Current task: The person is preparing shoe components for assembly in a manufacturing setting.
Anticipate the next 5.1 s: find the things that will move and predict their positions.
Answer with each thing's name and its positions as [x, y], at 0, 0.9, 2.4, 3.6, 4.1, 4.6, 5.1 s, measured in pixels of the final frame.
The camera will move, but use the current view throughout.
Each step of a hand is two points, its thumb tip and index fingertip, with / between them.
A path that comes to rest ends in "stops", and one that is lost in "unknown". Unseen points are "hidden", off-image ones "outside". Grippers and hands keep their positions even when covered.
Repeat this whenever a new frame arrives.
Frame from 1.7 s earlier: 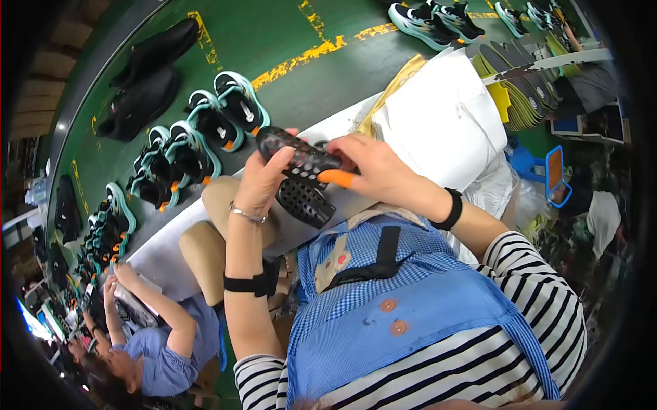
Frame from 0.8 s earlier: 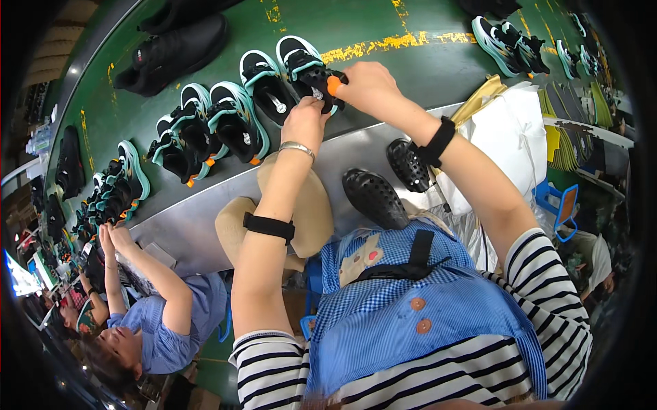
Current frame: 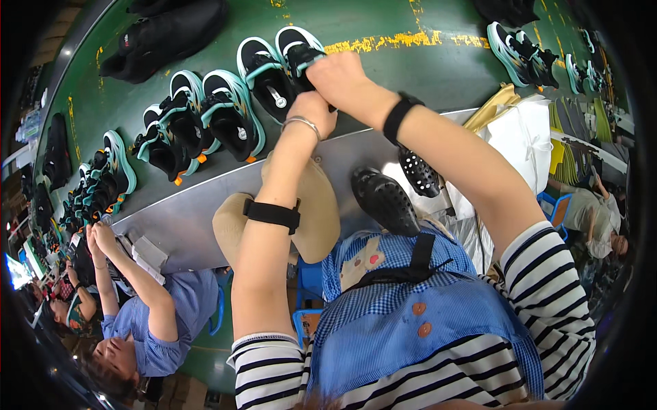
black and mint sneaker: [303, 59] [293, 71] [282, 84] stops
tan cardboard shoe form: [231, 225] hidden [276, 216] [326, 241] [420, 234] [404, 288] [299, 307]
white tissue paper sheet: [516, 143] [516, 143] [516, 143] [516, 143] [516, 143] [499, 151] [377, 292]
left hand: [336, 110]/[327, 109] [316, 118]/[306, 110] [299, 225]/[248, 220] [290, 257]/[289, 225] [397, 246]/[398, 230] [394, 276]/[396, 255] [302, 311]/[298, 294]
right hand: [324, 85]/[326, 83] [350, 101]/[360, 96] [267, 208]/[270, 194] [332, 211]/[324, 180] [482, 154]/[486, 151] [509, 132]/[508, 128] [441, 257]/[412, 230]

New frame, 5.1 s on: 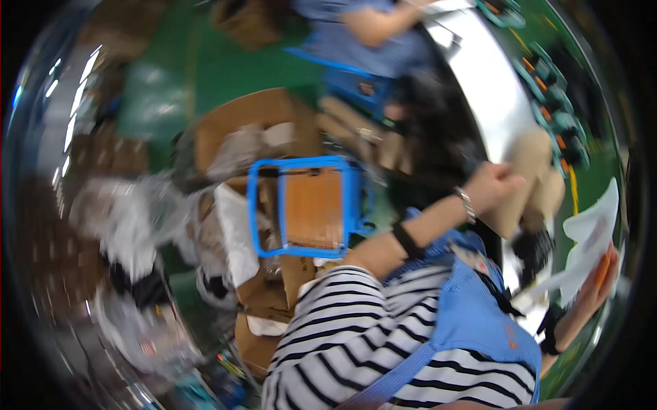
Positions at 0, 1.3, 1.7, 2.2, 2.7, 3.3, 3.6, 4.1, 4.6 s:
tan cardboard shoe form: [518, 179] [513, 116] [538, 121] [560, 127] [577, 103] [564, 136] [578, 147] [587, 154] [526, 235]
white tissue paper sheet: [587, 241] [618, 179] [558, 124] [568, 165] [585, 157] [582, 156] [583, 157] [611, 168] [563, 254]
left hand: [519, 183]/[518, 179] [504, 108]/[501, 101] [465, 143]/[475, 129] [463, 154]/[470, 136] [518, 122]/[520, 105] [523, 119]/[525, 108] [520, 100]/[524, 95] [576, 160]/[568, 136] [524, 213]/[528, 208]

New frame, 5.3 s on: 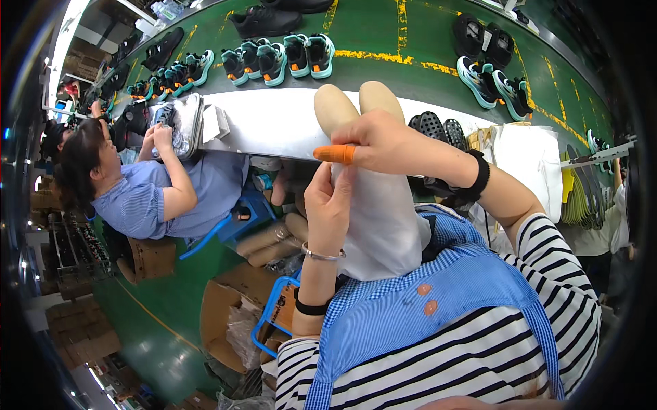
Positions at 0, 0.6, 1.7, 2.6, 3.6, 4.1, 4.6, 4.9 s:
tan cardboard shoe form: [378, 210] [362, 209] [269, 228] [296, 198] [295, 205] [312, 192] [309, 135] [321, 134]
white tissue paper sheet: [378, 210] [362, 209] [274, 225] [301, 196] [297, 205] [312, 192] [309, 135] [321, 134]
left hand: [347, 170]/[349, 161] [345, 197]/[365, 157] [227, 259]/[229, 218] [251, 218]/[264, 176] [249, 229]/[258, 180] [266, 215]/[278, 180] [302, 204]/[328, 194] [330, 203]/[337, 204]
right hand: [329, 153]/[344, 151] [333, 142]/[334, 132] [357, 197]/[353, 185] [360, 163]/[336, 173] [353, 171]/[344, 150] [365, 129]/[342, 181] [349, 112]/[324, 124] [360, 113]/[333, 129]

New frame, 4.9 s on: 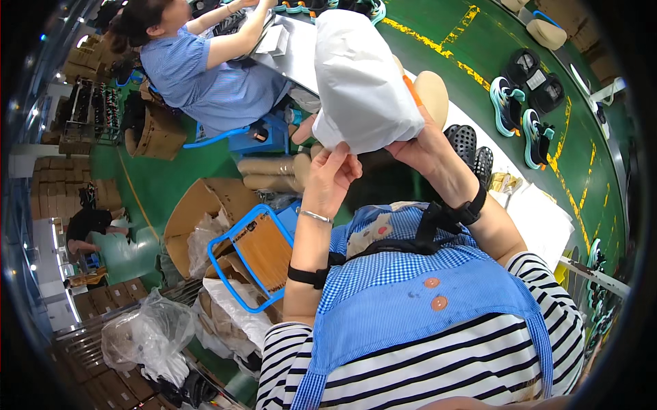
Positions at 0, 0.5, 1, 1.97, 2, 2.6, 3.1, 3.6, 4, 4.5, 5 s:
tan cardboard shoe form: [364, 84] [357, 125] [395, 209] [395, 214] [396, 212] [428, 154] [414, 116] [321, 75] [343, 74] [349, 64] [361, 62]
white tissue paper sheet: [364, 84] [357, 125] [395, 209] [395, 214] [396, 212] [428, 154] [415, 117] [321, 75] [343, 74] [349, 64] [361, 62]
left hand: [340, 147]/[346, 151] [327, 145]/[344, 128] [352, 214]/[385, 205] [359, 194]/[398, 204] [360, 193]/[399, 207] [403, 114]/[436, 129] [389, 111]/[393, 101] [301, 58]/[304, 63] [338, 56]/[332, 60] [347, 97]/[349, 58] [350, 77]/[349, 46]
right hand: [408, 83]/[378, 86] [403, 127]/[379, 130] [420, 256]/[406, 253] [380, 137]/[413, 145] [380, 137]/[412, 145] [458, 75]/[466, 69] [469, 149]/[463, 152] [462, 165]/[456, 164] [458, 161]/[453, 158] [448, 135]/[445, 128] [513, 135]/[514, 136]

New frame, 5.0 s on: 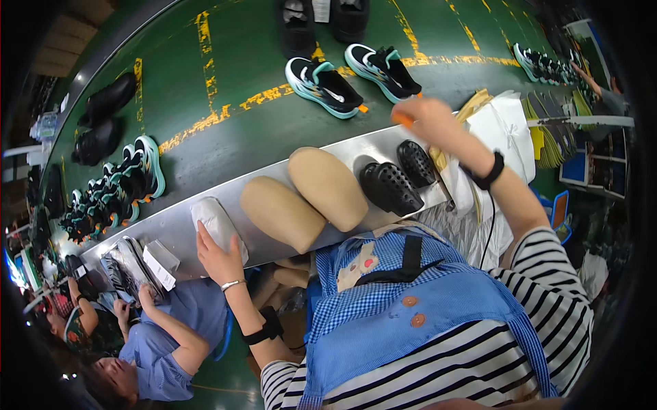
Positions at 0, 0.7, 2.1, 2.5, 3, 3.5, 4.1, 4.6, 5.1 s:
black perforated plastic shoe insert: [390, 188] [390, 188] [368, 127] [355, 102] [325, 125] [359, 112] [417, 158] [409, 165] [329, 135]
black and mint sneaker: [323, 87] [323, 87] [307, 93] [308, 79] [301, 94] stops
left hand: [231, 237]/[198, 222] [349, 178]/[342, 163] [291, 86]/[276, 75] [292, 61]/[295, 61] [289, 89]/[297, 101] [335, 107]/[340, 117] [392, 187]/[388, 189] [385, 152]/[378, 130] [285, 99]/[295, 112]
right hand: [401, 119]/[401, 116] [409, 211]/[427, 195] [387, 136]/[400, 137] [373, 118]/[395, 117] [340, 125]/[355, 127] [387, 98]/[386, 116] [437, 160]/[431, 168] [431, 166]/[432, 161] [346, 140]/[358, 136]

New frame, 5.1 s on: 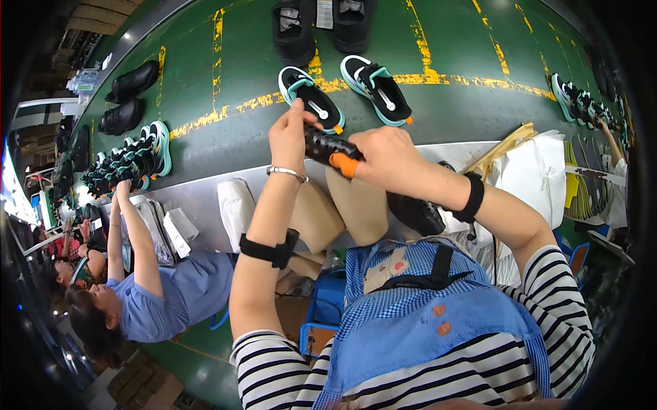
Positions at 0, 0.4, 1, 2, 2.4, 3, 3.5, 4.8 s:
black perforated plastic shoe insert: [331, 150] [319, 104] [312, 98] hidden hidden hidden hidden hidden
black and mint sneaker: [312, 99] [311, 97] [308, 95] [309, 105] [327, 104] stops
black perforated plastic shoe insert: [441, 194] [441, 194] [441, 194] [441, 194] [441, 194] [495, 190] [508, 200] [521, 165]
left hand: [290, 103]/[303, 117] [310, 113]/[306, 110] [318, 119]/[310, 111] [316, 142]/[314, 135] [356, 151]/[356, 120] [455, 185]/[456, 165] [510, 203]/[496, 157] [476, 169]/[476, 169]
right hand: [341, 162]/[360, 157] [331, 117]/[348, 121] [325, 106]/[332, 100] [410, 163]/[427, 156] [457, 210]/[474, 201] [475, 199]/[485, 199] [507, 179]/[493, 182] [512, 180]/[502, 185]

